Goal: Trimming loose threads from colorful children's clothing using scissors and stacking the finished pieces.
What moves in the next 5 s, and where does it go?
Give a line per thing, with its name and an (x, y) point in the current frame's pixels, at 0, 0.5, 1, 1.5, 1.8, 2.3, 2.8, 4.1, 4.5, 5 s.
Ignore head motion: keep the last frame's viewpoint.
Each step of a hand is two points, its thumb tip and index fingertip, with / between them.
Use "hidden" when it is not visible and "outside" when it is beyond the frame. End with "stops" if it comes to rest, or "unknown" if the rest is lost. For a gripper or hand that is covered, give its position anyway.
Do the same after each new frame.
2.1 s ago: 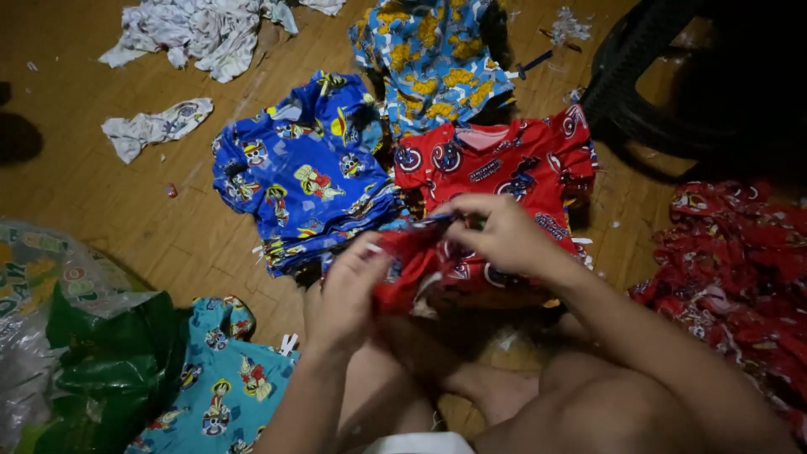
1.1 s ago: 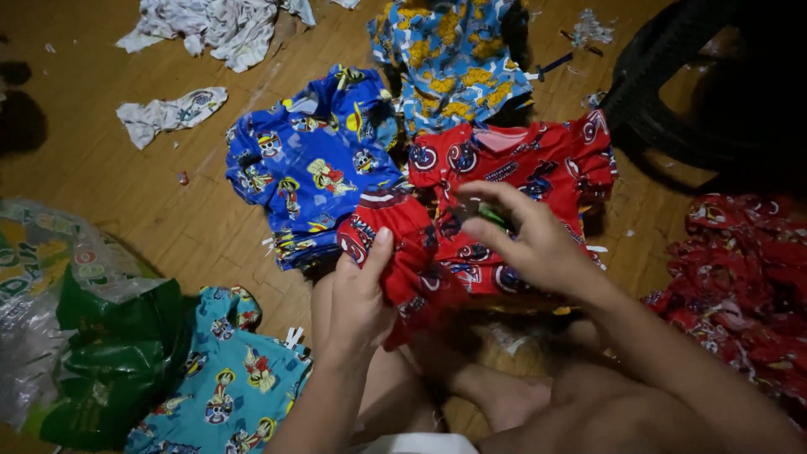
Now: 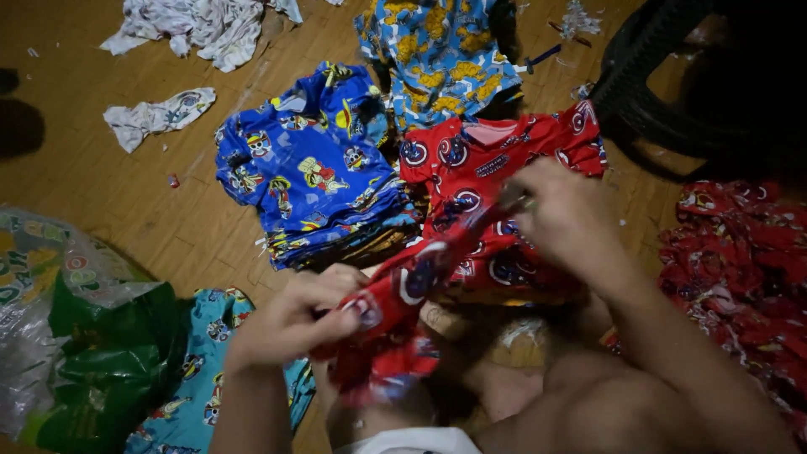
red Captain America shirt: (401, 303) (420, 268) (455, 301) (493, 289) (458, 336) (460, 277) (417, 275) (398, 258) (398, 257) (407, 259)
green-handled thread snips: (514, 199) (506, 285) (567, 199) (539, 200) (494, 216) (513, 197) (478, 209) (464, 227) stops
left hand: (358, 323)/(362, 337) (362, 283)/(372, 258) (362, 306)/(377, 310) (459, 370)/(431, 363) (430, 277)/(445, 289) (457, 358)/(411, 346) (424, 249)/(395, 224) (411, 263)/(384, 236) (413, 260)/(381, 233) (420, 263)/(393, 237)
right hand: (527, 207)/(512, 195) (488, 321)/(475, 310) (540, 212)/(521, 216) (513, 206)/(496, 199) (472, 214)/(471, 229) (481, 177)/(482, 202) (463, 223)/(464, 190) (457, 247)/(452, 212) stops

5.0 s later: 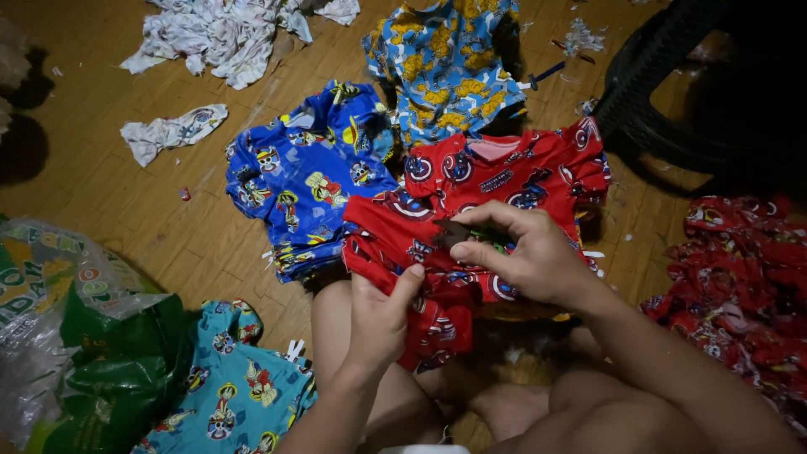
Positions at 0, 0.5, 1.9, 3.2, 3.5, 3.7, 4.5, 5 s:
red Captain America shirt: (410, 267) (383, 304) (367, 300) (560, 304) (530, 232) (532, 176) (526, 220) (504, 234)
green-handled thread snips: (467, 235) (464, 210) (445, 241) hidden hidden outside (628, 274) hidden
left hand: (423, 272)/(396, 246) (357, 298)/(338, 275) (309, 305)/(290, 306) (394, 372)/(390, 347) (342, 269)/(362, 226) (381, 77)/(375, 64) (427, 238)/(426, 233) (479, 174)/(476, 151)
right hand: (457, 253)/(454, 219) (437, 226)/(441, 198) (420, 271)/(414, 255) (798, 179)/(792, 169) (784, 129)/(785, 115) outside (631, 280)/(609, 255) (553, 186)/(558, 157)

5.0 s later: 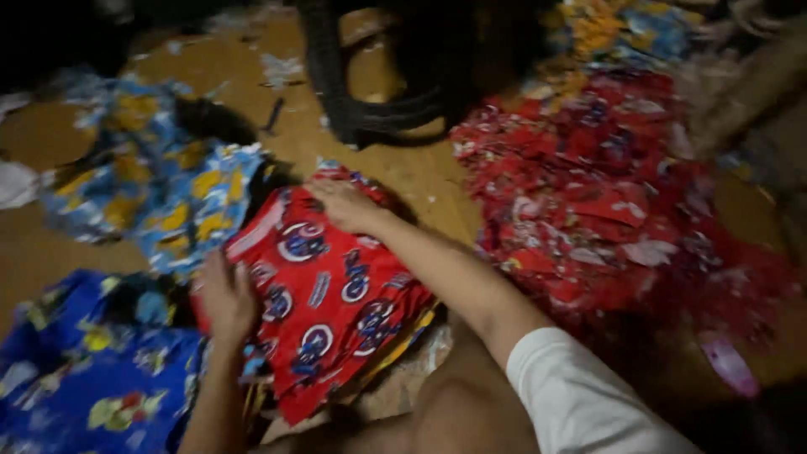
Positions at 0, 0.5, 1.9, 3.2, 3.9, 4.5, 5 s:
red Captain America shirt: (322, 284) (281, 252) stops
red Captain America shirt: hidden (612, 119) (612, 119) (345, 396) (297, 372) (274, 389) (255, 389)
green-handled thread snips: hidden hidden (665, 177) (284, 354) (253, 329) (246, 350) (213, 392)
red cartoon-print garment: hidden (515, 136) (392, 353) stops
left hand: (244, 266)/(222, 249) (334, 392)/(325, 358) (303, 382)/(306, 366) outside outside/(195, 440) outside outside/(126, 440)
right hand: (327, 210)/(307, 187) (511, 144)/(509, 137) (635, 164)/(619, 162) (268, 411)/(266, 406) (235, 375)/(222, 371) (220, 393)/(211, 377) (195, 433)/(169, 391)

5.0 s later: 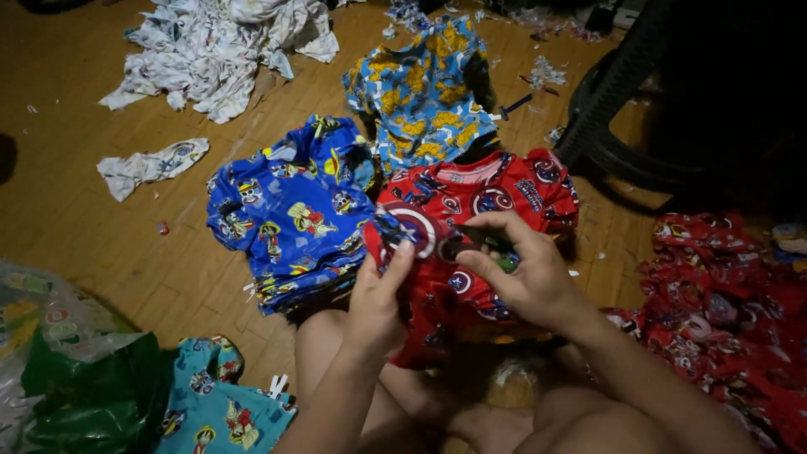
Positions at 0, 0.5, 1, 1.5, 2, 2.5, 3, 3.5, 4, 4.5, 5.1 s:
red Captain America shirt: (426, 280) (419, 277) (425, 276) (432, 278) (437, 279) (436, 315) (450, 309) (461, 289) (456, 275) (451, 302) (420, 265)
green-handled thread snips: (489, 247) (482, 246) (481, 237) (491, 242) (506, 239) (578, 204) (546, 240) (541, 233) (535, 248) (484, 238) (500, 260)
left hand: (406, 243)/(410, 234) (397, 240)/(396, 226) (409, 239)/(404, 225) (421, 246)/(413, 228) (429, 245)/(425, 232) (333, 355)/(345, 366) (415, 288)/(414, 266) (432, 277)/(432, 267) (420, 273)/(416, 264) (416, 254)/(424, 258) (463, 271)/(411, 231)
right hand: (460, 261)/(465, 226) (467, 266)/(464, 212) (476, 248)/(458, 204) (467, 253)/(474, 228) (480, 237)/(480, 225) (554, 194)/(564, 187) (509, 247)/(498, 245) (506, 235)/(499, 225) (504, 271)/(487, 237) (466, 248)/(452, 246) (467, 272)/(459, 241)

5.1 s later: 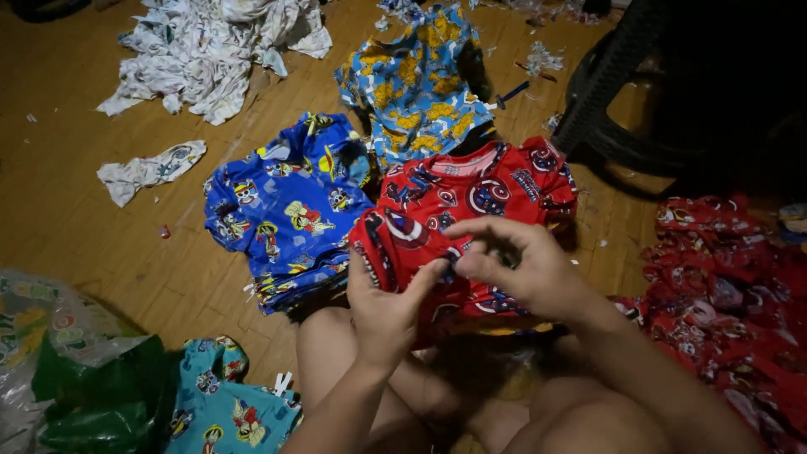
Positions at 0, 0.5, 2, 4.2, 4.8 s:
red Captain America shirt: (410, 262) (476, 244) (486, 230) (488, 61) (530, 207)
green-handled thread snips: (492, 255) (624, 178) (515, 261) hidden hidden
left hand: (454, 267)/(400, 228) (406, 205)/(396, 185) (495, 154)/(505, 123) (268, 21)/(270, 40) (363, 100)/(363, 92)
right hand: (459, 268)/(451, 236) (597, 158)/(602, 142) (531, 276)/(524, 260) unknown

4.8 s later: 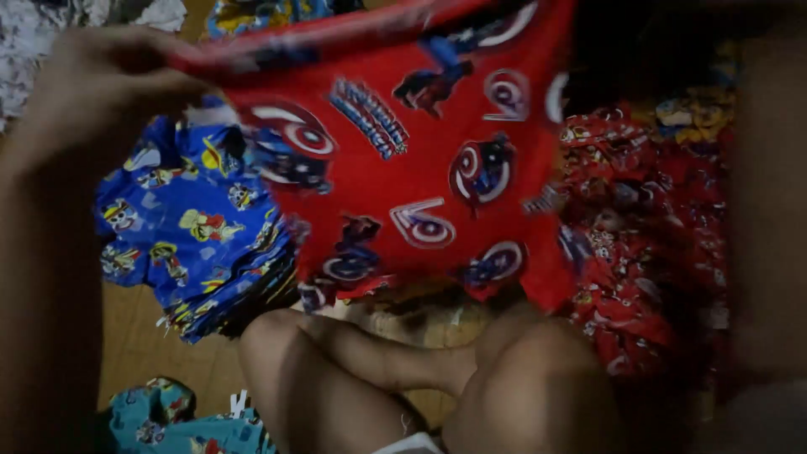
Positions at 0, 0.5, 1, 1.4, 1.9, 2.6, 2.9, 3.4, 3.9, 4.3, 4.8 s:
red Captain America shirt: (422, 158) (421, 128) (474, 183) stops
green-handled thread snips: hidden (598, 138) (580, 249) (592, 259) (583, 262) (571, 255) (561, 266) hidden hidden hidden hidden
left hand: (195, 76)/(192, 67) (294, 203)/(300, 201) (354, 282)/(373, 283) (505, 236)/(517, 230) (513, 259)/(518, 236) (518, 242)/(515, 240) (519, 265)/(514, 264) (520, 276)/(516, 279) (505, 325)/(505, 322) (493, 344)/(496, 339) (493, 290)/(483, 294)

